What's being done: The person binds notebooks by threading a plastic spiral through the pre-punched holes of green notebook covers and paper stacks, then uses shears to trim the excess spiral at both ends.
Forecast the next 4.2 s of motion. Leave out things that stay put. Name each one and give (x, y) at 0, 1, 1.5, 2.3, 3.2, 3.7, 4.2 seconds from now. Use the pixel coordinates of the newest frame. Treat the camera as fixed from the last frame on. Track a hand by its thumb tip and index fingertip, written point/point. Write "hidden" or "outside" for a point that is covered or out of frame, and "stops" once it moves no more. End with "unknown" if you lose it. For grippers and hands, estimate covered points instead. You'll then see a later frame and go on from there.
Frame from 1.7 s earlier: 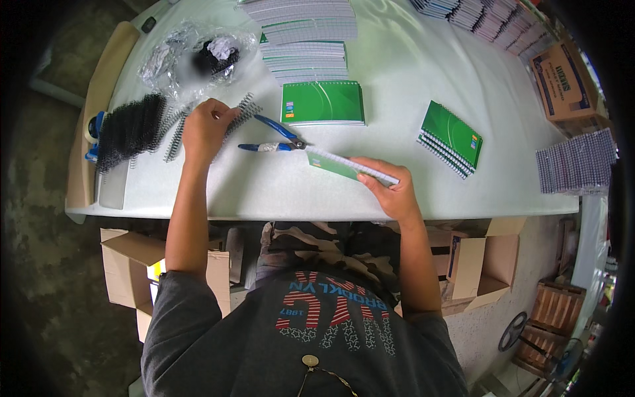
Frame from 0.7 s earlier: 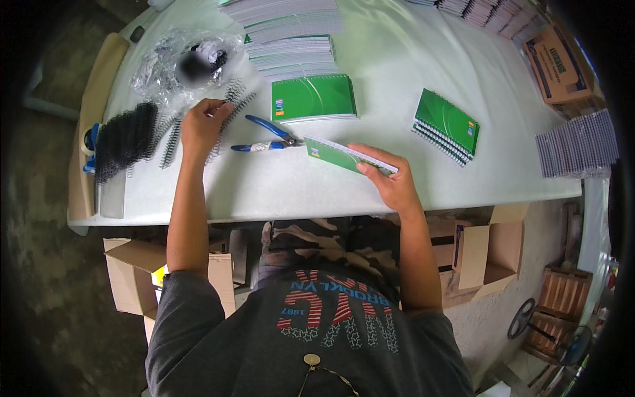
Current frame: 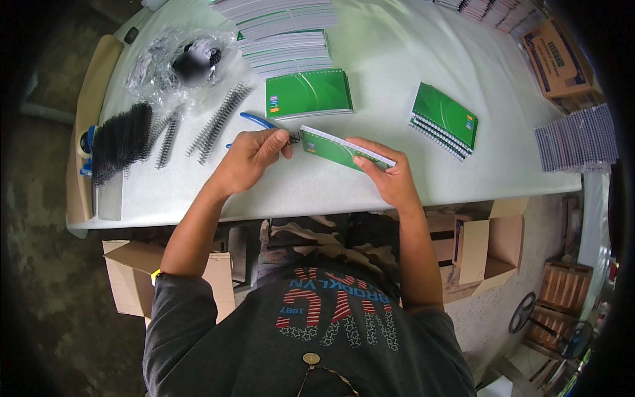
green notebook: (343, 151) (342, 156) (318, 190) (326, 204) (321, 186) (356, 178) (360, 191)
black plastic spiral coil: (283, 140) (285, 132) (261, 159) (286, 176) (304, 174) (361, 164) (354, 159)
left hand: (285, 132)/(282, 158) (297, 143)/(294, 130) (297, 203)/(256, 143) (316, 257)/(302, 198) (331, 263)/(333, 208) (358, 231)/(351, 165) (341, 162)/(350, 151)
right hand: (356, 160)/(348, 141) (355, 161)/(345, 145) (332, 198)/(321, 179) (325, 210)/(321, 191) (321, 205)/(330, 166) (326, 213)/(352, 152) (361, 171)/(363, 163)

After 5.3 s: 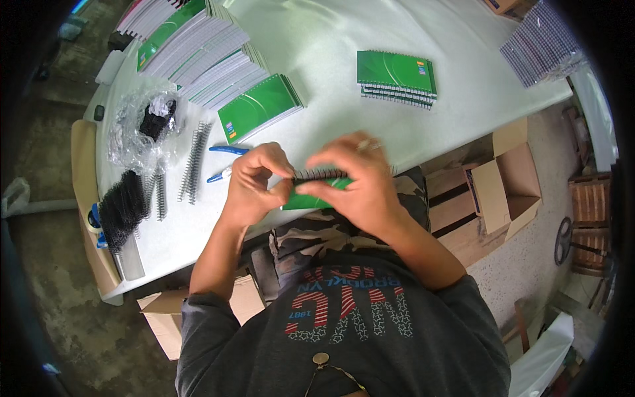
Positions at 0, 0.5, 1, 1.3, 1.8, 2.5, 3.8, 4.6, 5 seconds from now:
green notebook: (316, 194) (380, 164) (357, 181) (359, 183) (360, 184) (358, 178) (382, 159) (431, 76) (383, 20)
blue-handled shears: (228, 159) (228, 159) (292, 191) (299, 187) (298, 190) (258, 166) (244, 170) stops
black plastic spiral coil: (322, 174) (368, 154) (344, 178) (346, 180) (347, 182) (345, 178) (371, 152) (442, 66) (389, 12)
left hand: (291, 184)/(286, 174) (241, 173)/(224, 160) (295, 194)/(325, 189) (298, 181)/(335, 188) (293, 174)/(322, 196) (265, 182)/(253, 154) (297, 199)/(295, 189) (166, 119)/(150, 106) (377, 50)/(360, 24)
right hand: (313, 178)/(323, 151) (343, 84)/(356, 128) (297, 125)/(326, 156) (295, 131)/(319, 154) (292, 140)/(323, 159) (296, 130)/(325, 158) (387, 129)/(372, 118) (478, 93)/(485, 76) (434, 68)/(440, 59)

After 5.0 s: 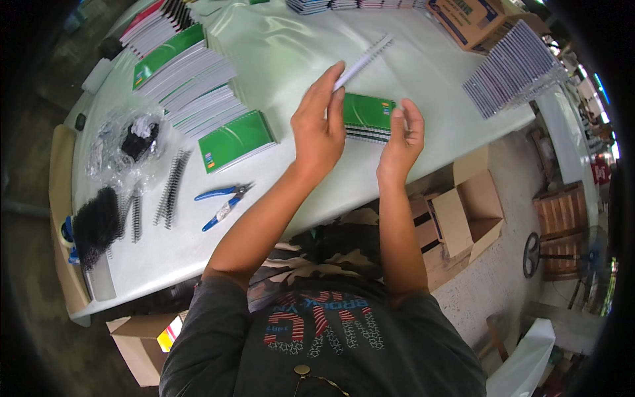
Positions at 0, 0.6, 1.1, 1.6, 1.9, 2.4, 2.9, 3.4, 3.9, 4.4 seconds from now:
green notebook: (357, 67) (362, 113) (361, 114) (359, 112) stops
green notebook: (235, 140) (235, 140) (235, 140) (235, 140) (235, 140) (273, 178) (287, 182) (288, 176) (292, 177) (290, 181)
black plastic spiral coil: (363, 61) (361, 96) stops
black plastic spiral coil: hidden hidden hidden hidden hidden (174, 171) (180, 179) (215, 191) (236, 181) (224, 198)
left hand: (348, 96)/(337, 71) (346, 105)/(333, 103) (343, 107)/(336, 102) (335, 101)/(327, 95) (286, 127)/(277, 102) (181, 168)/(169, 159) (189, 182)/(177, 185) (217, 181)/(224, 193) (237, 175)/(240, 181) (244, 162)/(243, 178)
right hand: (398, 111)/(404, 101) (401, 110)/(399, 108) (394, 106)/(392, 110) (390, 101)/(390, 106) (410, 123)/(418, 114) (299, 178)/(287, 159) (307, 186)/(296, 173) (307, 180)/(297, 164) (303, 181)/(294, 168) (302, 186)/(293, 172)

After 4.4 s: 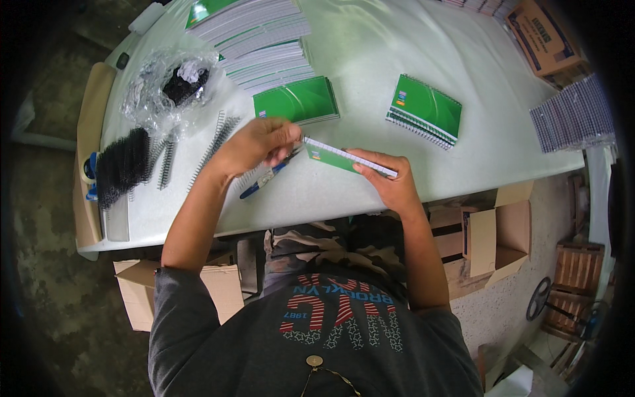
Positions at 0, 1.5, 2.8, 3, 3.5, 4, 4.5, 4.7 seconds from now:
green notebook: (345, 160) (311, 211) (323, 190) (307, 176) (314, 181) (316, 185) (308, 190) (345, 190)
black plastic spiral coil: (268, 162) (269, 194) (282, 172) (282, 159) (295, 174) (295, 180) (303, 184) (335, 186)
left hand: (299, 128)/(293, 145) (308, 221)/(257, 162) (342, 204)/(315, 142) (351, 215)/(325, 155) (332, 192)/(341, 175) (330, 190)/(336, 167) (336, 196)/(344, 179) (338, 191)/(336, 147)
right hand: (356, 167)/(349, 151) (319, 221)/(311, 198) (316, 195)/(309, 175) (318, 199)/(308, 177) (317, 190)/(314, 178) (317, 193)/(314, 184) (326, 197)/(319, 184) (346, 195)/(336, 177)

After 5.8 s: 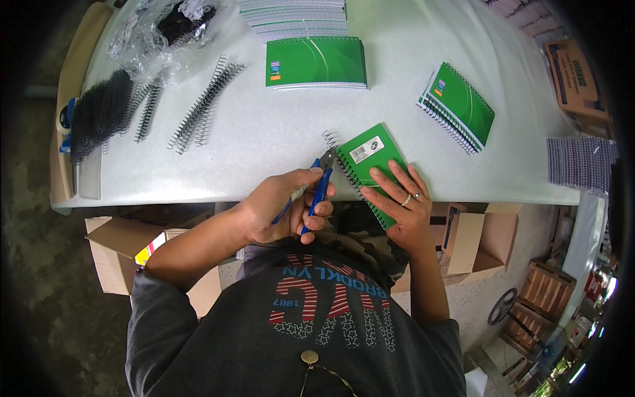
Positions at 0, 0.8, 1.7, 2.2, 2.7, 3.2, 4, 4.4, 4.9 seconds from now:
green notebook: hidden (372, 170) (481, 127) (504, 83) (458, 103) stops
green notebook: (315, 62) (315, 62) (315, 62) (315, 62) (315, 62) (319, 101) (344, 142) (337, 133) (345, 155)
blue-handled shears: (316, 187) (279, 145) (263, 153) stops
black plastic spiral coil: hidden (353, 187) (508, 116) (513, 114) (446, 121) (454, 122) stops
left hand: (312, 164)/(332, 192) (270, 168)/(269, 144) (445, 114)/(442, 91) (486, 73)/(481, 60) (444, 74)/(422, 52) (322, 130)/(346, 109) (287, 110)/(272, 76) (351, 192)/(356, 150) (314, 155)/(311, 131)

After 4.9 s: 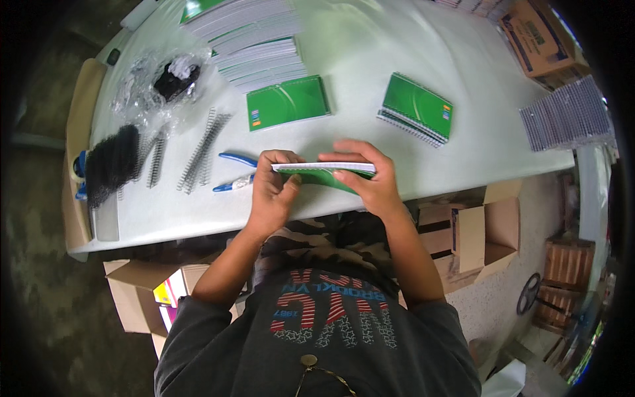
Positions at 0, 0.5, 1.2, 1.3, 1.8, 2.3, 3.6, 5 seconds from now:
green notebook: (323, 175) (325, 165) (331, 153) (331, 152) (330, 159) (320, 178) (314, 198) (313, 177)
black plastic spiral coil: hidden (213, 138) (269, 151) (271, 148) (270, 144) (270, 151) (272, 168) (309, 172)
left hand: (299, 179)/(292, 159) (211, 132)/(200, 132) (265, 143)/(263, 154) (273, 143)/(269, 153) (283, 152)/(281, 137) (310, 193)/(287, 131) (311, 253)/(285, 184) (323, 173)/(328, 155)
right hand: (335, 177)/(337, 139) (339, 171)/(327, 153) (344, 161)/(336, 143) (343, 162)/(335, 144) (339, 165)/(331, 149) (334, 186)/(326, 166) (320, 218)/(313, 192) (305, 185)/(301, 171)

